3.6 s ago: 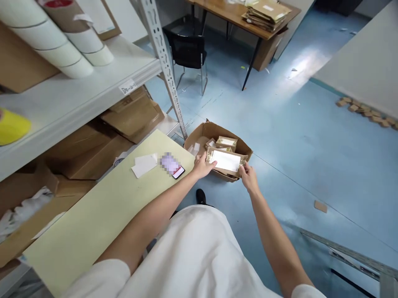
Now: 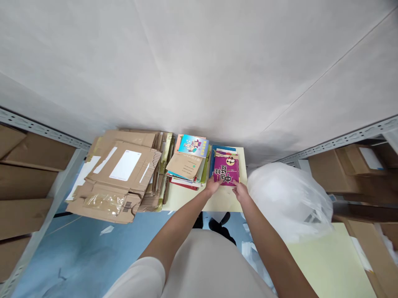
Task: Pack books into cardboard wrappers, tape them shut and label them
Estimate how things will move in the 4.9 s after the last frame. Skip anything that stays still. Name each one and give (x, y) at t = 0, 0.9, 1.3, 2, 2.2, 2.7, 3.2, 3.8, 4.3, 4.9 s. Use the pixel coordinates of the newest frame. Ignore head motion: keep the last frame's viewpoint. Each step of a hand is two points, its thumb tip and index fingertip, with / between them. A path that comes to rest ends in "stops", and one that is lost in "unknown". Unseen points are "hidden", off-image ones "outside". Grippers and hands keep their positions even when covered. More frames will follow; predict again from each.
purple book: (226, 169) (299, 238) outside outside outside outside outside outside outside outside
right hand: (232, 180)/(234, 181) (323, 233)/(319, 217) outside outside outside outside outside outside outside outside

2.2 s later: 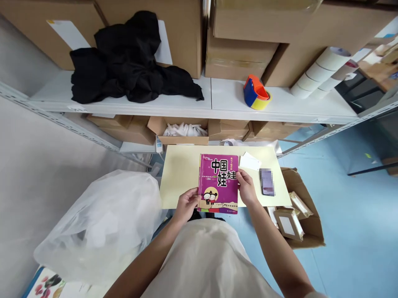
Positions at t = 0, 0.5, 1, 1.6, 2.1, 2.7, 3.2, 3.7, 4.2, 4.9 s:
purple book: (218, 183) (225, 182) (222, 172) (227, 172) (227, 171) (222, 167) (223, 174) (219, 174) (202, 173) (180, 161)
left hand: (202, 195)/(202, 189) (213, 187)/(214, 176) (215, 191)/(211, 180) (213, 188)/(210, 186) (209, 186)/(207, 182) (217, 186)/(223, 188) (211, 177)/(208, 172) (208, 181)/(203, 172) (192, 179)/(189, 171) (169, 167)/(170, 160)
right hand: (237, 171)/(232, 172) (232, 163)/(225, 161) (239, 153)/(237, 153) (249, 155)/(247, 157) (250, 156)/(247, 157) (238, 155)/(235, 151) (240, 164)/(234, 158) (236, 178)/(232, 167) (214, 171)/(211, 166) (188, 164)/(186, 159)

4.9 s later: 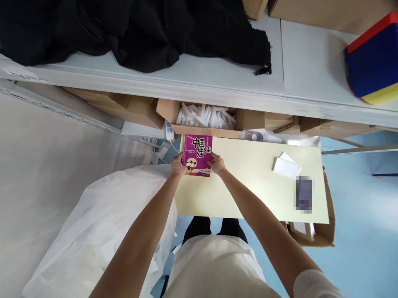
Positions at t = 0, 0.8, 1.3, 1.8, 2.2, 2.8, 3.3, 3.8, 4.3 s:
orange and blue tape dispenser: (374, 62) (374, 62) (372, 70) (390, 91) (296, 186) (285, 186) stops
left hand: (185, 164)/(186, 155) (207, 172)/(205, 159) outside/(365, 68) outside/(397, 97) (292, 206)/(288, 185) (278, 202)/(276, 186) (280, 201)/(275, 188) (234, 234)/(231, 223) (148, 276)/(128, 262)
right hand: (209, 162)/(206, 155) (233, 176)/(231, 166) outside outside (308, 202)/(306, 190) (293, 202)/(293, 192) (303, 207)/(307, 195) (265, 210)/(258, 205) (160, 277)/(142, 271)

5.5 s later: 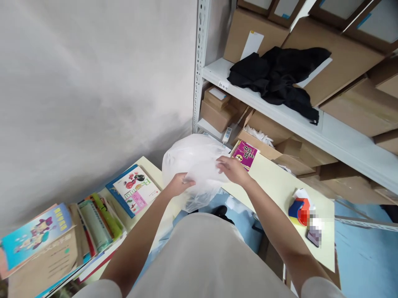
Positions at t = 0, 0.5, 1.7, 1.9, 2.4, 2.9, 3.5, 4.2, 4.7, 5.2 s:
small white foam sheet: (208, 170) (221, 198) (248, 219) (248, 219) (248, 219) hidden hidden hidden hidden hidden
long white foam sheet: hidden hidden (204, 157) (209, 161) (220, 170) (247, 165) (270, 188) (259, 187) (258, 183) (258, 183)
left hand: (196, 182)/(194, 178) (194, 190)/(196, 189) (195, 163)/(189, 161) (186, 159)/(179, 164) (171, 182)/(172, 174) (206, 149)/(203, 150) (232, 170)/(232, 171) (241, 188)/(241, 178) (237, 157)/(231, 155) (241, 151)/(239, 151)
right hand: (217, 164)/(216, 167) (241, 183)/(237, 182) (219, 147)/(219, 141) (239, 130)/(242, 131) (278, 124)/(280, 126) (310, 161)/(308, 164) (297, 197)/(294, 198) (270, 203)/(269, 196) (253, 168)/(252, 166) (255, 159)/(255, 158)

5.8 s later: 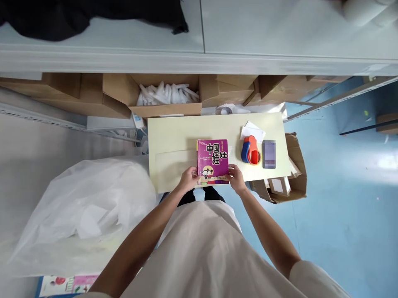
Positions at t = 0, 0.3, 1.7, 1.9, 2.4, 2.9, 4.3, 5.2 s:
purple book: (213, 161) (218, 165) (232, 158) (227, 156) (203, 161) (203, 160) (183, 164) (169, 139)
long white foam sheet: (187, 168) (187, 168) (208, 161) (209, 161) (200, 161) (199, 160) (182, 163) (168, 138)
left hand: (201, 176)/(199, 173) (209, 180)/(208, 176) (234, 173)/(234, 161) (232, 170)/(230, 160) (194, 165)/(192, 162) (198, 169)/(195, 160) (170, 170)/(167, 170) (157, 151)/(159, 153)
right hand: (226, 177)/(228, 168) (232, 178)/(231, 170) (240, 169)/(242, 165) (229, 172)/(230, 163) (206, 167)/(201, 165) (210, 170)/(209, 166) (191, 177)/(195, 167) (181, 157)/(182, 145)

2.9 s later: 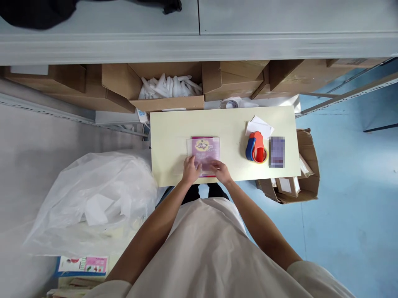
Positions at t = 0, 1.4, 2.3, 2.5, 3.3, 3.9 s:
purple book: (205, 156) (184, 160) (171, 133) stops
long white foam sheet: (201, 156) (183, 159) (170, 132) (169, 130) stops
left hand: (200, 165)/(196, 155) (171, 165)/(169, 165) (158, 145)/(161, 148) (158, 146)/(160, 148) (173, 192)/(170, 186) outside
right hand: (211, 166)/(211, 162) (192, 173)/(197, 163) (183, 152)/(184, 140) (184, 149)/(186, 138) (193, 182)/(191, 173) (153, 291)/(154, 288)

